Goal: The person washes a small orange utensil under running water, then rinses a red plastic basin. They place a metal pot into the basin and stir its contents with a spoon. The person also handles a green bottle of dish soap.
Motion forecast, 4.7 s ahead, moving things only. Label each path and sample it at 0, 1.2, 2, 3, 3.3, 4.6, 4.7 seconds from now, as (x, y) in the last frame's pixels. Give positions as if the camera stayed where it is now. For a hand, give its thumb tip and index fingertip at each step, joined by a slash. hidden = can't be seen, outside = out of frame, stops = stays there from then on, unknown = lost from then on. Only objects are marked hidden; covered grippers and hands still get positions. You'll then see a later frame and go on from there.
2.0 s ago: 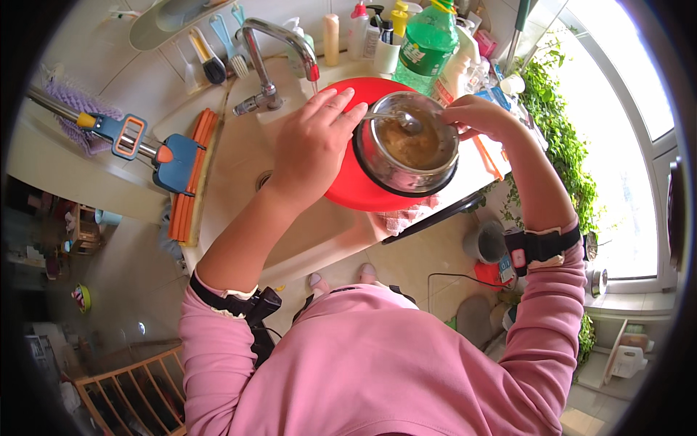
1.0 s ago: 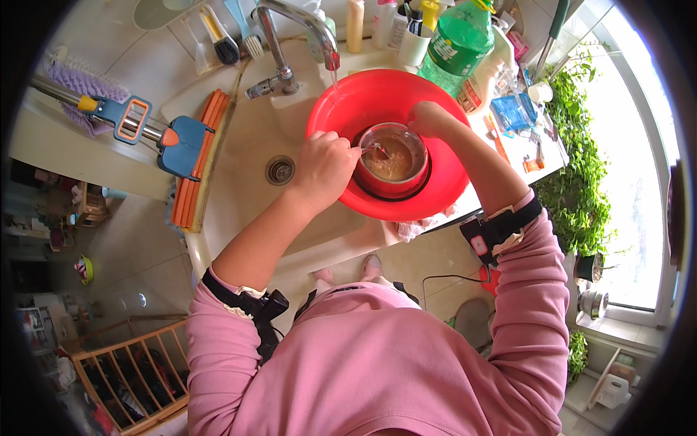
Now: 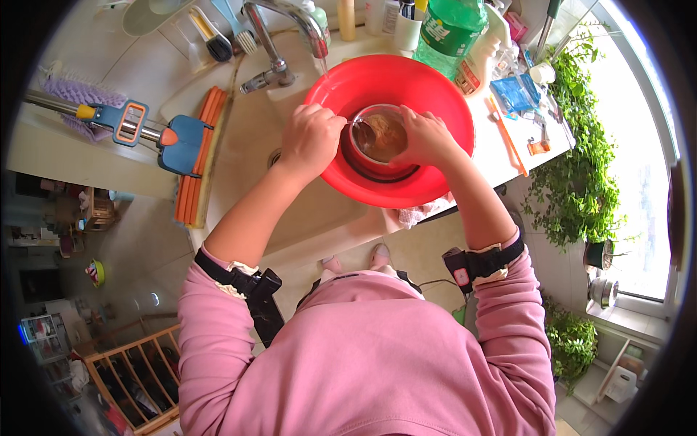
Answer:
metal spoon: (355, 123) (361, 115) (355, 133) (365, 119) (376, 107) (367, 118) (366, 115)
left hand: (339, 126)/(342, 123) (340, 120)/(343, 117) (328, 127)/(332, 125) (348, 125)/(351, 122) (353, 109)/(357, 109) (345, 116)/(345, 119) (347, 114)/(346, 117)

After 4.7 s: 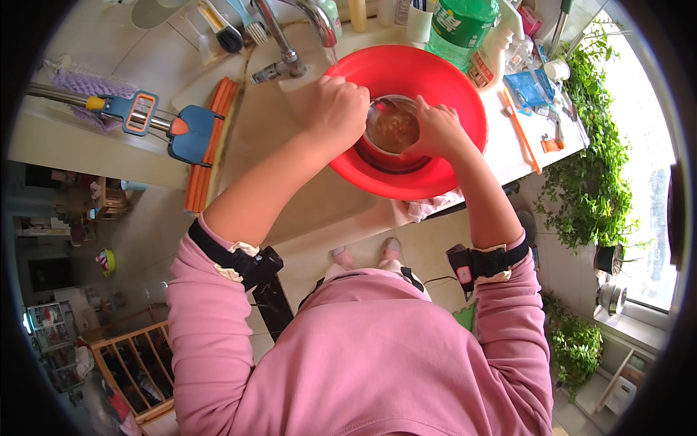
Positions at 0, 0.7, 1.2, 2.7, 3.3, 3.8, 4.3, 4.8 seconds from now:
metal spoon: (376, 105) (375, 122) (377, 119) (395, 108) (383, 116) (375, 133) stops
left hand: (357, 104)/(356, 107) (356, 113)/(360, 113) (360, 118)/(360, 116) (379, 116)/(384, 113) (362, 138)/(359, 133) (331, 138)/(328, 124) (259, 147)/(250, 134) (268, 74)/(260, 73)
right hand: (406, 158)/(422, 98) (407, 157)/(421, 98) (407, 157)/(422, 98) (408, 157)/(422, 97) (407, 158)/(425, 97) (407, 153)/(429, 94) (405, 155)/(424, 89) (415, 154)/(434, 85)

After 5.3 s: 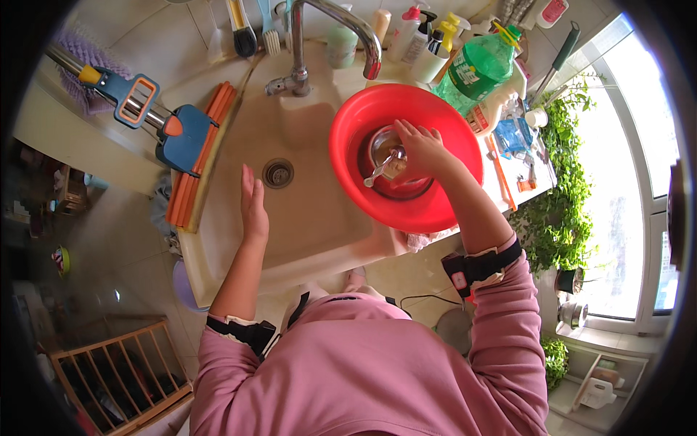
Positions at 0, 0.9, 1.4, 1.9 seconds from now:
right hand: (399, 185)/(398, 120) (397, 188)/(398, 119) (378, 208)/(374, 167) (229, 268)/(210, 239)

